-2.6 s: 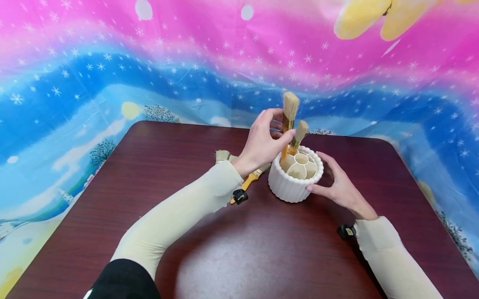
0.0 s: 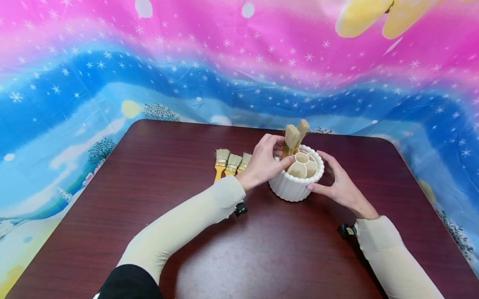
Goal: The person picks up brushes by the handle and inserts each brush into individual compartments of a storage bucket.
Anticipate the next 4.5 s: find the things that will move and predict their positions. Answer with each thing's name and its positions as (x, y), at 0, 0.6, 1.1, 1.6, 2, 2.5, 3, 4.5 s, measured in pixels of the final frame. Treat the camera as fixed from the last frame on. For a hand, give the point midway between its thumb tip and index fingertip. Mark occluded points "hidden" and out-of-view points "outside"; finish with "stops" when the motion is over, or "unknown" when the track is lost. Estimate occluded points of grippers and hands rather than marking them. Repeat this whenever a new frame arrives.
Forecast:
left hand: (293, 150) (291, 152) (289, 152) (285, 152) (283, 152) (279, 152) (275, 152) (253, 153)

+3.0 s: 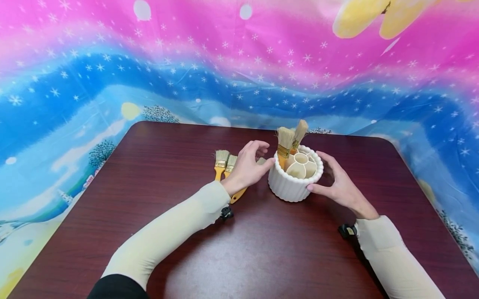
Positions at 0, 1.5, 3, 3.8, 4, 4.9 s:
left hand: (274, 153) (252, 154) (230, 155) (223, 158) (223, 159) (222, 164)

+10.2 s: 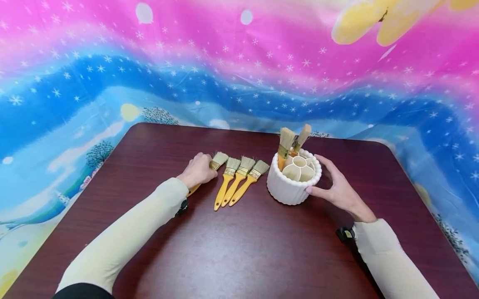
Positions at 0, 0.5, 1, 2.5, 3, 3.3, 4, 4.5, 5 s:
yellow-handled paint brush: (210, 169) (211, 168) (212, 167) (220, 163) (227, 160) (229, 158) (238, 156) (244, 155) (249, 153)
left hand: (215, 170) (215, 166) (217, 165) (225, 163) (232, 160) (235, 159) (242, 156) (248, 155) (254, 153)

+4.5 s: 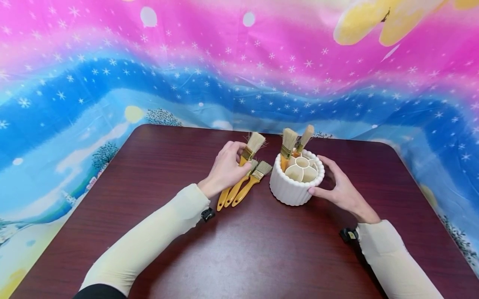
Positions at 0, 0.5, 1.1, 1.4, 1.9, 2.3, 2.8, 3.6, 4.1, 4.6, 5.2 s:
yellow-handled paint brush: (246, 155) (252, 154) (259, 151) (263, 150) (271, 148) (275, 145) (286, 141) (293, 138) (293, 149) (293, 157) (295, 162)
left hand: (251, 155) (256, 154) (264, 151) (268, 149) (275, 147) (280, 145) (291, 141) (297, 135) (297, 146) (296, 155) (298, 162)

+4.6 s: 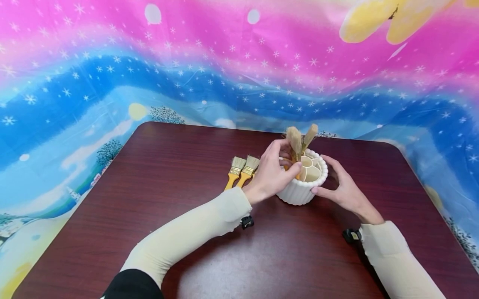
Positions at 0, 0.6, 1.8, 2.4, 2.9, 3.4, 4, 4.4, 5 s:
yellow-handled paint brush: (296, 156) (298, 162) (302, 169) stops
left hand: (300, 154) (301, 162) (300, 171) (293, 168) (285, 165) (273, 163) (257, 162) (249, 162) (242, 163)

